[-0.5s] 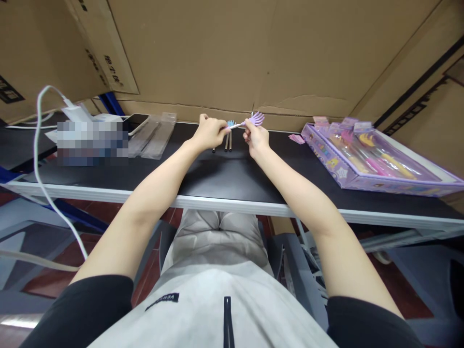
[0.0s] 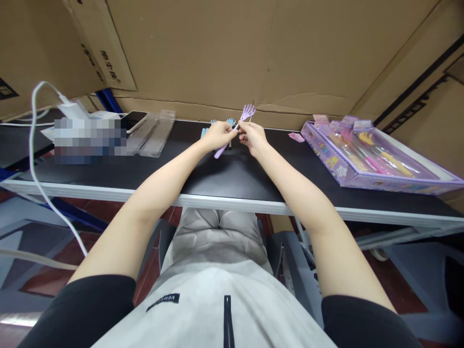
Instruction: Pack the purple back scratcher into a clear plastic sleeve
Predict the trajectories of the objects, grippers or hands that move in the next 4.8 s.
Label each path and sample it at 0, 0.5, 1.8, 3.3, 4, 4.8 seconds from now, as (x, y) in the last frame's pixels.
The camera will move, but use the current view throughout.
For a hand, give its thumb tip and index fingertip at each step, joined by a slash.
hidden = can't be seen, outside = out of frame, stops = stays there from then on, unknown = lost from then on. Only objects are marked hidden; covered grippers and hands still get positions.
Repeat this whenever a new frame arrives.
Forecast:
purple telescopic back scratcher: (235, 130) (234, 137) (266, 139) stops
clear plastic sleeve: (159, 133) (159, 133) (159, 133) (163, 130) (169, 87) (196, 108)
left hand: (236, 132)/(230, 138) (240, 140)/(231, 142) (222, 132)/(222, 136) (180, 136)/(150, 120) (181, 106)/(156, 85) (203, 106)/(197, 92)
right hand: (233, 118)/(240, 126) (232, 132)/(234, 136) (262, 137)/(265, 136) (262, 139)/(265, 136) (249, 127)/(249, 127) (229, 130)/(230, 127)

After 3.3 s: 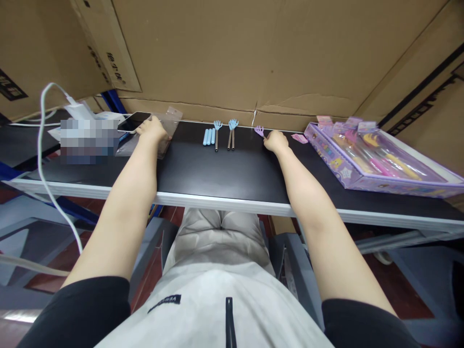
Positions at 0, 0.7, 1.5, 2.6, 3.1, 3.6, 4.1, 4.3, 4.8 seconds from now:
clear plastic sleeve: (167, 130) (173, 89) (200, 109) (203, 137) (204, 136) (206, 131) (203, 130) stops
left hand: (183, 137)/(153, 121) (184, 107)/(160, 86) (206, 107)/(200, 93) (220, 142)/(226, 129) (215, 138)/(221, 137) (197, 138)/(200, 134) (205, 136)/(209, 126) (202, 134)/(206, 130) (193, 133)/(196, 131)
right hand: (264, 140)/(268, 137) (252, 128)/(251, 128) (232, 131)/(233, 128) (232, 137)/(231, 134) (232, 141)/(233, 140) (244, 139)/(244, 136) (239, 139)/(241, 138) (241, 136)/(242, 138) (268, 149)/(274, 144)

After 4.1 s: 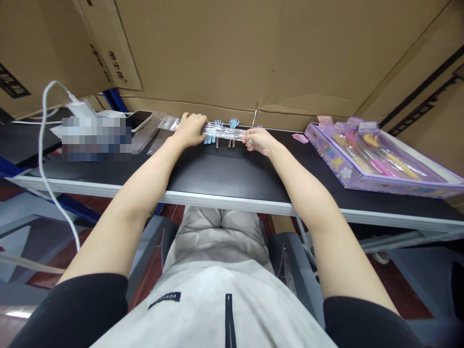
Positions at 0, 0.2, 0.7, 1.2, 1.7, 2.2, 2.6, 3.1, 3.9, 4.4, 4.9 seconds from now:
purple telescopic back scratcher: hidden hidden (270, 143) (267, 131) (259, 132) (246, 133) (230, 135) (224, 135) (215, 136) (209, 134) (208, 133)
left hand: (205, 135)/(210, 125) (203, 133)/(207, 129) (193, 132)/(197, 130) (192, 133)/(195, 131) (191, 132)/(195, 129) (198, 133)/(199, 130) (203, 136)/(203, 133) (202, 137)/(206, 133) (207, 139)/(211, 137) (208, 136)/(211, 135) (211, 135)/(215, 134)
right hand: (240, 139)/(242, 137) (241, 135)/(243, 137) (269, 148)/(274, 144) (272, 137)/(276, 134) (263, 132)/(272, 129) (256, 137)/(261, 134) (248, 139)/(250, 136) (240, 140)/(245, 135) (235, 140)/(236, 136) (227, 140)/(237, 136) (227, 139)/(238, 141)

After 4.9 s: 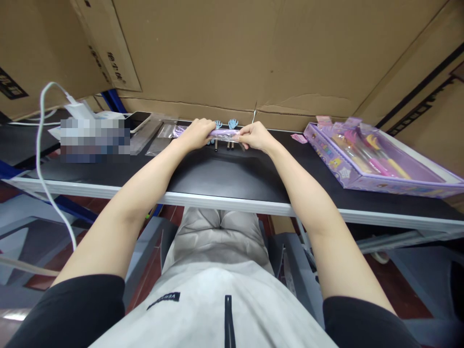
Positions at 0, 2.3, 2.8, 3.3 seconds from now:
purple telescopic back scratcher: (207, 133) (206, 147) (210, 145) (210, 145)
clear plastic sleeve: (202, 133) (201, 149) (206, 146) (206, 146)
light blue handle grip: hidden hidden (197, 135) (174, 129)
light blue handle grip: hidden hidden (209, 135) (192, 130)
left hand: (210, 136)/(214, 135) (201, 143)/(218, 144) (212, 126)/(222, 120) (226, 130)/(226, 126)

